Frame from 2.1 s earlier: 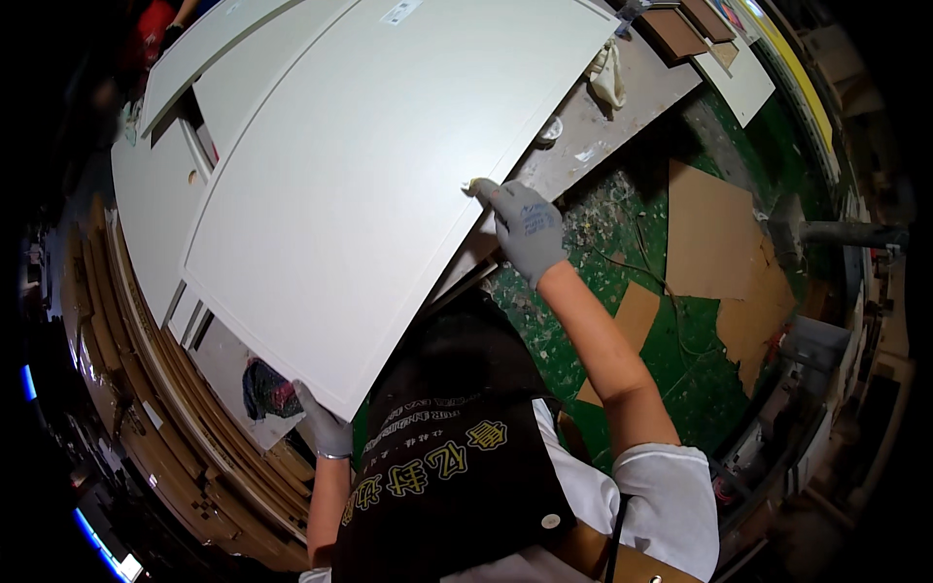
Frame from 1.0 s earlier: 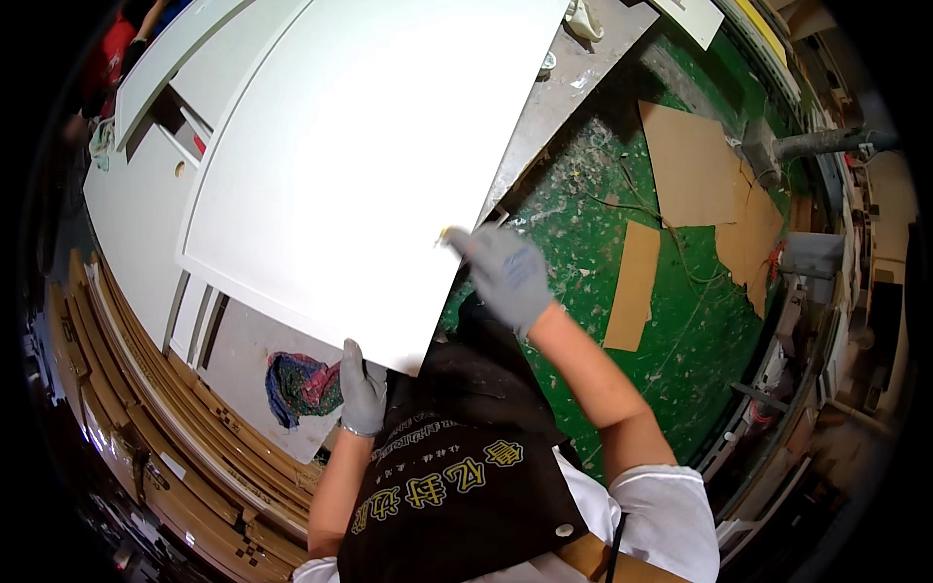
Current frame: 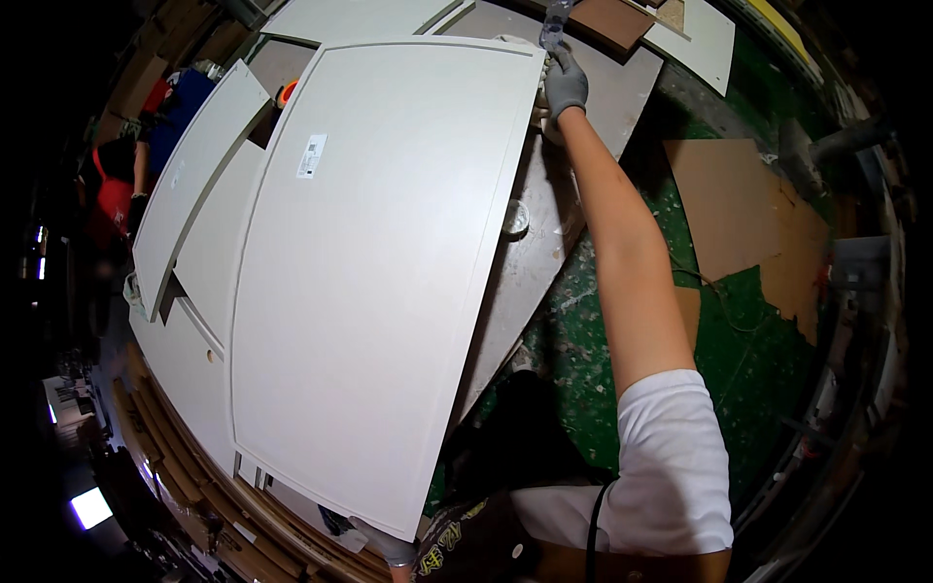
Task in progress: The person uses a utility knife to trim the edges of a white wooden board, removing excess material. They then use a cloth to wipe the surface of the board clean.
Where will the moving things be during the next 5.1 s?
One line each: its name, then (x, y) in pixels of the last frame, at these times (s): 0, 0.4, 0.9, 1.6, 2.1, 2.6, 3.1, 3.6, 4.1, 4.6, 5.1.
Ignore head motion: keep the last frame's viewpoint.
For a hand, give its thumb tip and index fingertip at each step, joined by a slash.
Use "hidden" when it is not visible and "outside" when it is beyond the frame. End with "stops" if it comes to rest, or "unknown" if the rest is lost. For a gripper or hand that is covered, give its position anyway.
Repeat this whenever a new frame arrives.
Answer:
large white framed board: (372, 255) (369, 253) (364, 268) (337, 368) (329, 351) (376, 370) (404, 324) (414, 360) (395, 393) (392, 400) (387, 370)
small utility knife blade: (551, 48) (533, 63) (512, 147) (453, 408) (427, 512) hidden hidden hidden (632, 332) (613, 320) (582, 306)
left hand: (376, 516)/(352, 504) (363, 512)/(352, 497) (374, 512)/(357, 494) (376, 499)/(378, 475) (278, 444)/(288, 426) (352, 498)/(361, 475) (361, 493)/(367, 483) (433, 539)/(443, 535) (453, 526)/(433, 514) (429, 532)/(438, 509) (437, 541)/(437, 514)
right hand: (550, 61)/(547, 49) (544, 83)/(533, 65) (522, 171)/(516, 147) (466, 422)/(452, 406) (432, 520)/(427, 512) (528, 496)/(528, 488) (587, 475)/(589, 471) (657, 435)/(648, 443) (618, 348)/(618, 351) (602, 338)/(606, 342) (606, 305)/(589, 290)

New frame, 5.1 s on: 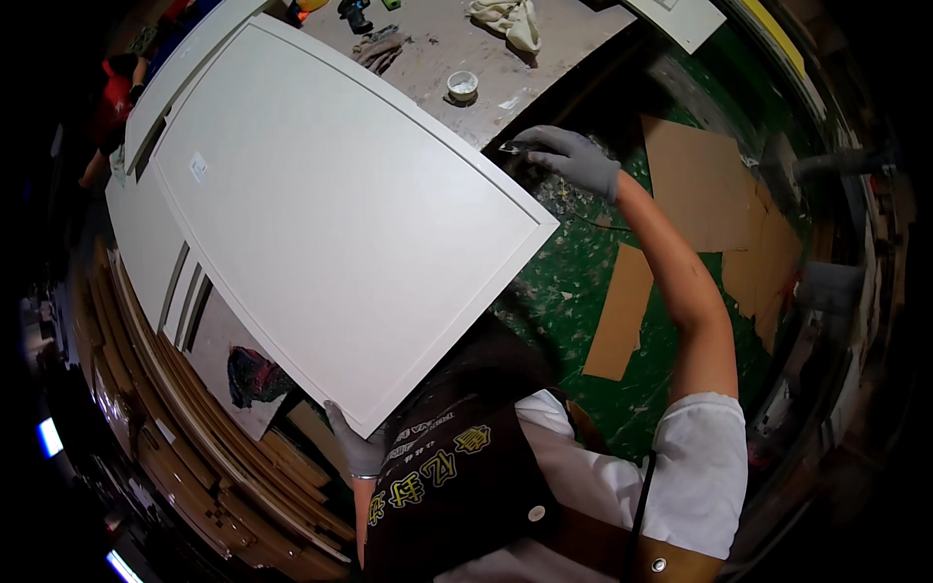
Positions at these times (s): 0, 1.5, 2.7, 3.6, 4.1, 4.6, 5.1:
large white framed board: (324, 204) (324, 231) (326, 230) (339, 205) (344, 204) (339, 208) (337, 208)
small utility knife blade: (510, 149) (530, 220) (472, 127) (559, 184) (542, 195) (550, 183) (544, 197)
left hand: (328, 408)/(339, 386) (317, 421)/(323, 407) (330, 417)/(320, 407) (338, 399)/(334, 381) (321, 369)/(347, 347) (327, 360)/(360, 338) (324, 352)/(359, 333)
right hand: (533, 149)/(519, 138) (551, 214)/(532, 211) (464, 150)/(479, 161) (583, 205)/(572, 177) (563, 220)/(551, 195) (567, 207)/(556, 186) (550, 224)/(538, 207)

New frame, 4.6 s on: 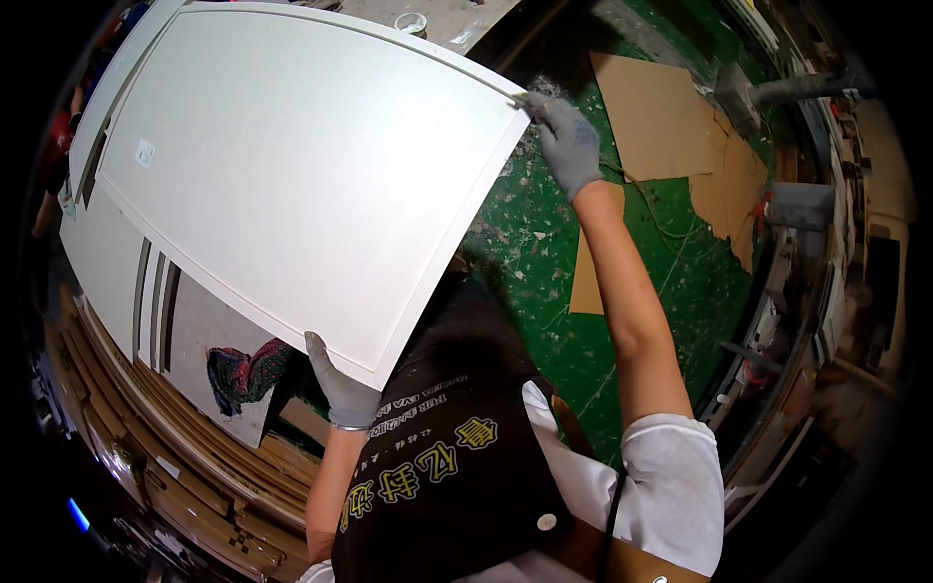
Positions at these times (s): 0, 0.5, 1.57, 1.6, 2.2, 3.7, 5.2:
large white framed board: (299, 160) (296, 162) (271, 195) (271, 197) (272, 191) (293, 164) (297, 166)
small utility knife blade: (519, 101) (517, 112) (413, 297) (402, 319) (364, 389) (562, 99) (509, 125)
left hand: (310, 330)/(342, 299) (306, 323)/(340, 295) (306, 299)/(356, 276) (307, 298)/(357, 276) (304, 300)/(354, 276) (289, 325)/(319, 298) (290, 327)/(320, 301)
right hand: (540, 123)/(527, 102) (527, 139)/(512, 123) (438, 314)/(415, 301) (429, 332)/(406, 319) (401, 392)/(379, 378) (550, 118)/(557, 103) (541, 135)/(522, 114)

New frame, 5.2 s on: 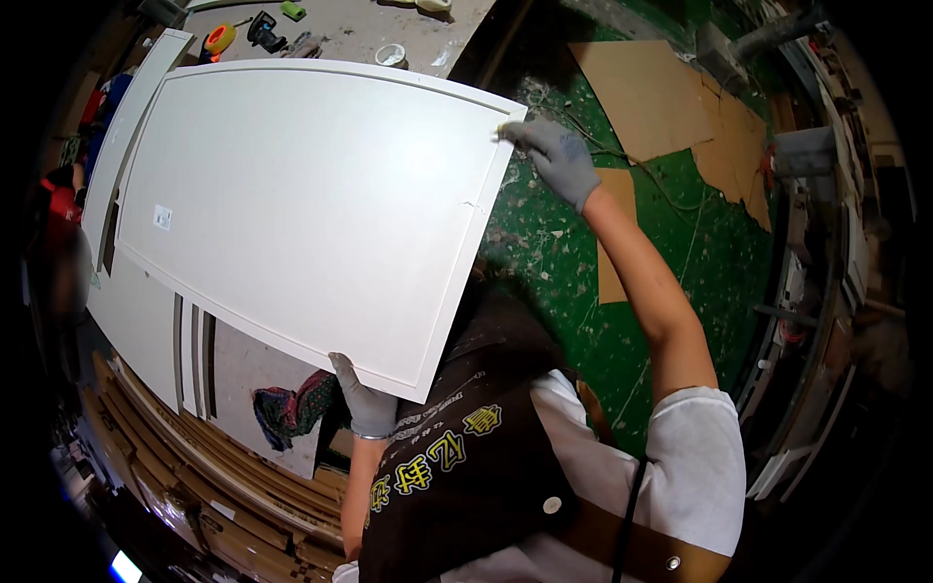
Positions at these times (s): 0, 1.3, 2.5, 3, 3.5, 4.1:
large white framed board: (309, 207) (307, 216) (313, 210) (309, 206) (306, 214) (301, 233)
small utility knife blade: (499, 133) (445, 275) (505, 159) (517, 125) (457, 251) (437, 322)
left hand: (328, 356)/(353, 328) (333, 343)/(369, 308) (326, 340)/(363, 309) (326, 345)/(360, 315) (333, 343)/(368, 310) (335, 333)/(376, 303)
right hand: (531, 136)/(508, 120) (479, 280)/(451, 270) (494, 160)/(501, 177) (531, 145)/(530, 122) (486, 267)/(459, 250) (468, 331)/(439, 319)

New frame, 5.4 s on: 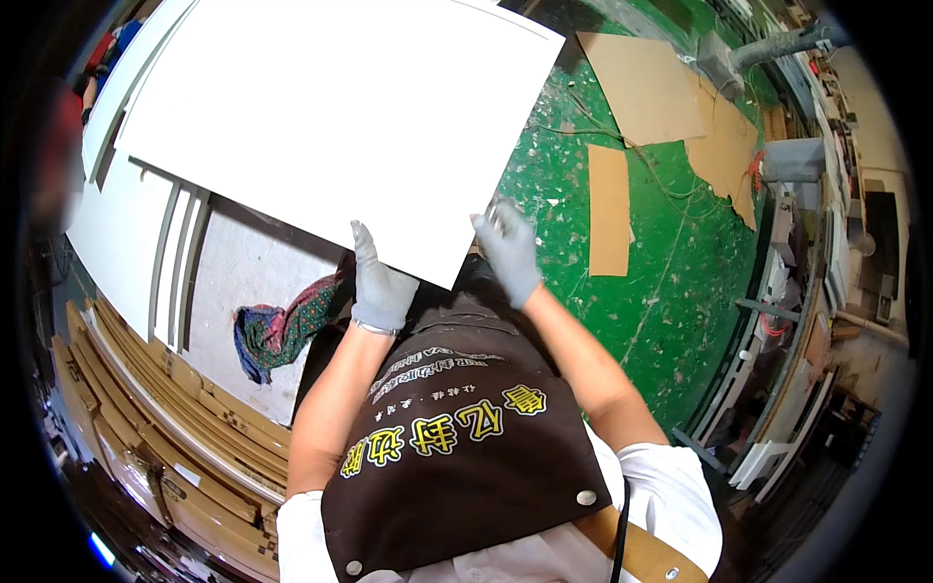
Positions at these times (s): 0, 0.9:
small utility knife blade: (493, 214) (553, 41)
left hand: (354, 219)/(399, 198) (334, 241)/(368, 220)
right hand: (475, 214)/(487, 228) (566, 52)/(559, 39)

